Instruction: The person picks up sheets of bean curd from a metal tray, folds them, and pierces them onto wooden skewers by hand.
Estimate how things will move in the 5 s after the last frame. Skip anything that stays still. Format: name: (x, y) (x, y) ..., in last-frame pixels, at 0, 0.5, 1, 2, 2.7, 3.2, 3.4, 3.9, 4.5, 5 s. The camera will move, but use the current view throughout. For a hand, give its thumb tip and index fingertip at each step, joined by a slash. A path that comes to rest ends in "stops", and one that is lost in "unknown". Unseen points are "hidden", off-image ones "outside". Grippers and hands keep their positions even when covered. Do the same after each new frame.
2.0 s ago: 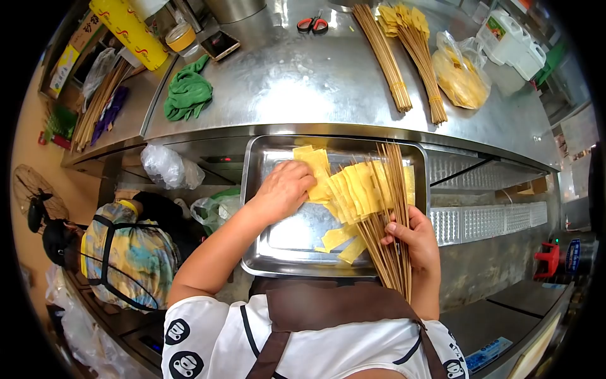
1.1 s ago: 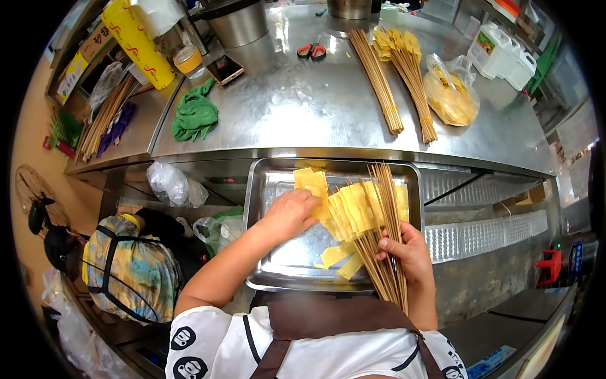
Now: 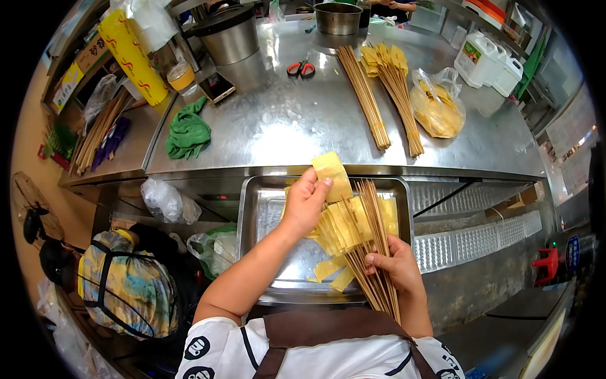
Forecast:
yellow bean curd sheet: (332, 176) (338, 183) (341, 199) (344, 194) (345, 201) (352, 208) (352, 209) (353, 209) (359, 225) (352, 224)
left hand: (330, 180)/(335, 174) (338, 190)/(334, 172) (339, 194)/(342, 186) (338, 192)/(334, 178) (340, 195)/(341, 191) (345, 201)/(347, 199) (348, 208)/(345, 197) (355, 222)/(348, 204) (364, 245)/(364, 225) (359, 221)/(357, 212)

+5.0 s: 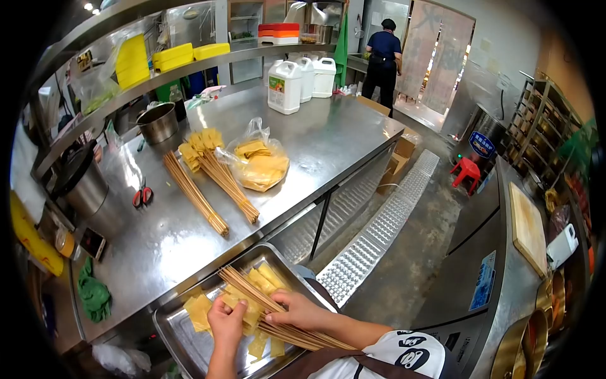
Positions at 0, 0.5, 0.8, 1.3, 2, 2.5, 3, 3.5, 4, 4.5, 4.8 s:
yellow bean curd sheet: hidden hidden hidden hidden (201, 312) (201, 312) (201, 312) (202, 311) (200, 312) (196, 296) (196, 287)
left hand: (243, 301)/(237, 294) (238, 307)/(224, 297) (229, 324)/(221, 307) (231, 328)/(216, 307) (217, 326)/(206, 310) (216, 329)/(210, 320) (211, 328)/(205, 321) (210, 330)/(206, 330) (199, 317)/(199, 318) (187, 298)/(190, 294) (195, 291)/(189, 281)

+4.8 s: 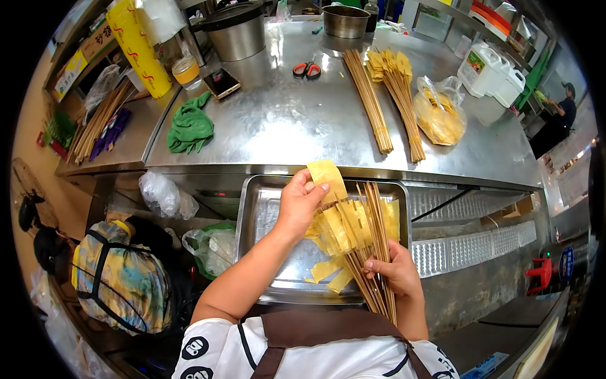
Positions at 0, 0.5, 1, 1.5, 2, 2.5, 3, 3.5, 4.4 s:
yellow bean curd sheet: (328, 181) (335, 187) (339, 199) (343, 207) (336, 191) (340, 197) (345, 201) (348, 207) (350, 219)
left hand: (326, 184)/(324, 171) (336, 199)/(330, 179) (332, 193)/(333, 186) (338, 205)/(336, 196) (330, 188)/(329, 185) (332, 191)/(330, 188) (337, 195)/(338, 192) (347, 219)/(330, 192) (357, 222)/(354, 218)

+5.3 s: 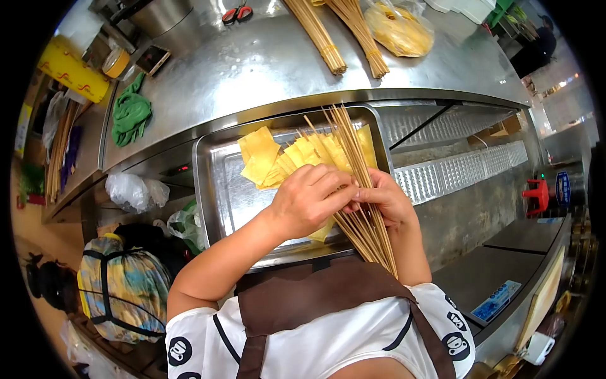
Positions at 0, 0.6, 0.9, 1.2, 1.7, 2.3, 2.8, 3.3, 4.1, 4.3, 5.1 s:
bundle of wooden skewers: (360, 194) (361, 190) (352, 187) (349, 193) (359, 199) (360, 197) (358, 192) (354, 192) (346, 195) stops
single wooden skewer: (333, 157) (337, 168) (343, 139) (328, 140) (301, 143) (311, 149) (328, 173) (344, 181) hidden hidden hidden
yellow bean curd sheet: (260, 156) (260, 156) (260, 156) (260, 156) (260, 156) (260, 156) (260, 156) (260, 156) (260, 156) (259, 154) (267, 119)
left hand: (340, 199)/(355, 190) (356, 223)/(368, 220) (272, 128)/(277, 122) (128, 105)/(127, 96) (335, 192)/(331, 185) (352, 202)/(345, 198) (366, 224)/(358, 227) (377, 239)/(366, 243) (273, 168)/(260, 159) (262, 159)/(254, 158) (266, 125)/(260, 113)
right hand: (355, 192)/(350, 185) (352, 183)/(345, 179) (351, 183)/(347, 181) (350, 185)/(348, 186) (356, 185)/(353, 184) (356, 185)/(351, 185) (355, 185)/(351, 184) (354, 190)/(357, 184) (348, 194)/(352, 186) (346, 195)/(352, 186) (337, 200)/(343, 186)

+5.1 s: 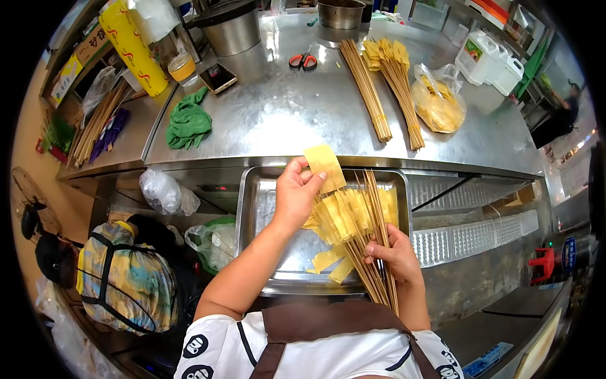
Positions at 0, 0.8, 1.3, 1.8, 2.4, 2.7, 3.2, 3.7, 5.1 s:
yellow bean curd sheet: (325, 169) (339, 190) (340, 197) (340, 189) (341, 189) (344, 195) (348, 202) (349, 207) hidden
left hand: (323, 173)/(319, 162) (336, 185)/(335, 175) (338, 190)/(331, 175) (336, 182)/(337, 180) (333, 179)/(333, 173) (339, 192)/(332, 178) (356, 226)/(345, 203) (354, 209)/(353, 202) (289, 202)/(296, 195)

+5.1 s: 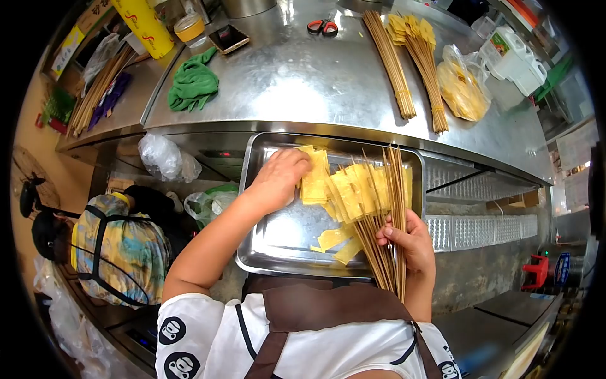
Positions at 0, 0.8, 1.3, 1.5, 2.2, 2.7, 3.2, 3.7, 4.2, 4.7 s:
yellow bean curd sheet: (309, 165) (310, 164) (337, 138) (341, 135) (353, 144) (364, 167) (356, 156) (358, 155) (359, 160) (366, 171)
left hand: (300, 174)/(308, 167) (299, 167)/(298, 163) (334, 134)/(341, 133) (340, 131)/(343, 127) (352, 143)/(347, 123) (358, 157)/(362, 154) (352, 151)/(344, 133) (355, 148)/(355, 146) (353, 147)/(353, 137) (361, 161)/(362, 156)

